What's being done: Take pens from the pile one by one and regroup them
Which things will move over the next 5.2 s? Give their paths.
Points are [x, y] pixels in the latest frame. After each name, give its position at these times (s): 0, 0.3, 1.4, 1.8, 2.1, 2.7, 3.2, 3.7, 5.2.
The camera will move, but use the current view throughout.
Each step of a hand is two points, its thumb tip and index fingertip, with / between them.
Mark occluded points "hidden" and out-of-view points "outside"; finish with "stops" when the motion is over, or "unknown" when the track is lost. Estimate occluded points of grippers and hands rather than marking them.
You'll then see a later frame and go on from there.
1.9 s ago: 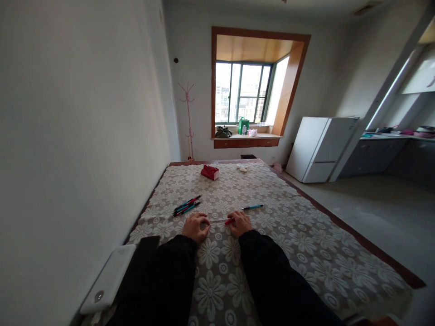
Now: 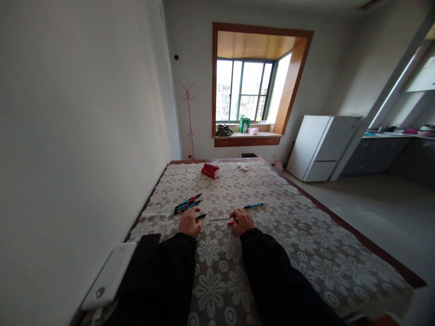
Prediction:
left hand: [198, 221]/[200, 212] [199, 222]/[201, 212] [206, 223]/[207, 222] [205, 222]/[207, 221] [205, 222]/[206, 221] [206, 223]/[207, 222] [208, 219]/[210, 216] [204, 220]/[206, 219] [203, 220]/[207, 218]

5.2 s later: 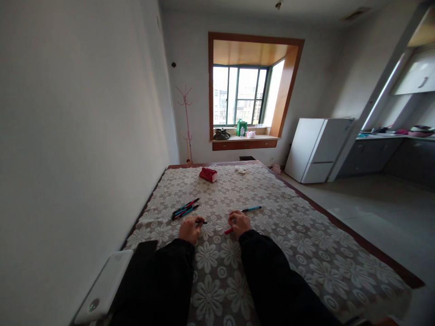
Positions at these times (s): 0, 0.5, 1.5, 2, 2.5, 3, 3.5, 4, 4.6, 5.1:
left hand: [201, 224]/[205, 222] [200, 218]/[201, 215] [201, 219]/[203, 216] [204, 223]/[207, 220] [210, 231]/[215, 227] stops
right hand: [231, 222]/[229, 221] [230, 215]/[231, 216] [230, 219]/[229, 219] [230, 220]/[228, 220] [224, 225]/[222, 226] [222, 226]/[220, 222] [223, 228]/[222, 228] stops

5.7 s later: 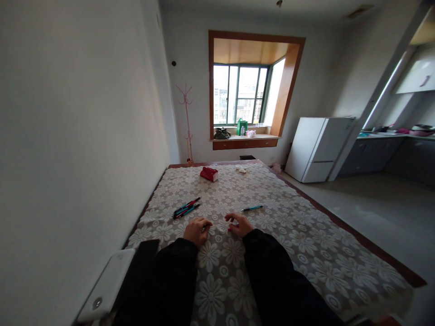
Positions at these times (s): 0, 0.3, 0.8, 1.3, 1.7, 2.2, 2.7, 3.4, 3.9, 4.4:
red pen barrel: hidden [233, 228] [229, 230] [227, 229] [222, 229] [220, 231] stops
left hand: [209, 227]/[213, 227] [208, 229]/[212, 229] [208, 230]/[213, 229] [211, 230]/[215, 229] [215, 232]/[220, 228] [218, 233]/[217, 230] [217, 233]/[216, 229] [217, 226]/[216, 226] [217, 229]/[218, 232] [216, 230]/[217, 228]
right hand: [232, 227]/[225, 221] [231, 233]/[229, 230] [225, 232]/[224, 231] [223, 231]/[222, 231] [222, 230]/[219, 230] [220, 237]/[219, 232] [220, 233]/[217, 232] [220, 230]/[219, 230] stops

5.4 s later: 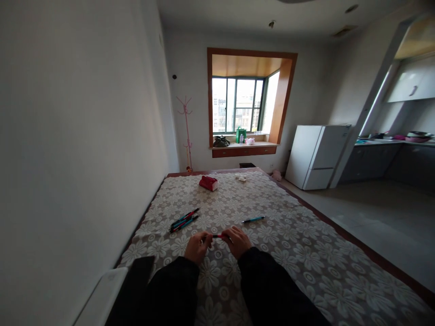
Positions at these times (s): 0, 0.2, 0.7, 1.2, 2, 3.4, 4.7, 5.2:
red pen barrel: [220, 236] [220, 238] [219, 237] [221, 240] [220, 232] [259, 222] stops
blue pen: hidden hidden hidden hidden hidden [184, 226] [212, 238] [215, 242]
left hand: [211, 237]/[212, 244] [212, 239]/[212, 237] [210, 235]/[210, 241] [210, 238]/[211, 241] [210, 238]/[209, 239] [183, 233]/[183, 224] [219, 250]/[222, 245] [207, 243]/[209, 242]
right hand: [223, 238]/[223, 239] [223, 238]/[223, 240] [223, 237]/[223, 239] [223, 238]/[223, 242] [237, 224]/[230, 226] [268, 217]/[269, 220] [220, 237]/[218, 239] [222, 240]/[219, 240]

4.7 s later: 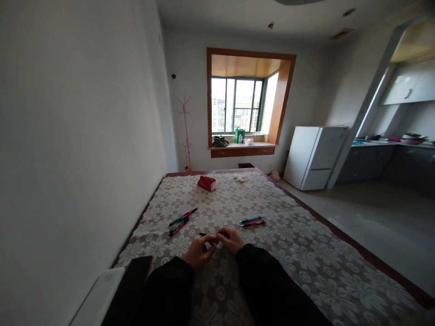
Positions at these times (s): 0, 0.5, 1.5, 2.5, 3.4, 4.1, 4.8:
blue pen: [210, 236] [213, 240] [213, 239] [215, 239] [218, 234] [228, 234] [226, 235]
left hand: [217, 248]/[220, 243] [206, 241]/[207, 240] [209, 242]/[210, 240] [208, 237]/[206, 239] [202, 232]/[202, 242] [202, 238]/[203, 235] [202, 238]/[203, 235]
right hand: [218, 236]/[216, 237] [220, 238]/[217, 238] [219, 240]/[220, 239] [219, 240]/[220, 239] [220, 239]/[219, 236] [228, 236]/[223, 228] [224, 239]/[222, 238]

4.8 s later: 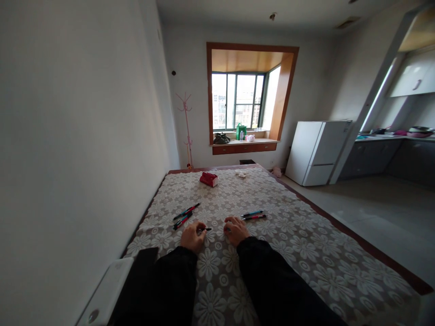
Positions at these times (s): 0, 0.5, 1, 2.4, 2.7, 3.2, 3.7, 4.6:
left hand: [205, 231]/[205, 228] [211, 236]/[211, 235] [210, 239]/[211, 235] [210, 239]/[211, 237] [211, 239]/[212, 237] [204, 238]/[210, 235] [210, 241]/[212, 237] [209, 236]/[211, 235]
right hand: [226, 232]/[224, 231] [228, 231]/[226, 231] [229, 230]/[227, 229] [229, 226]/[227, 227] [230, 226]/[225, 229] [236, 227]/[228, 223] [226, 231]/[224, 231] [225, 234]/[223, 235]

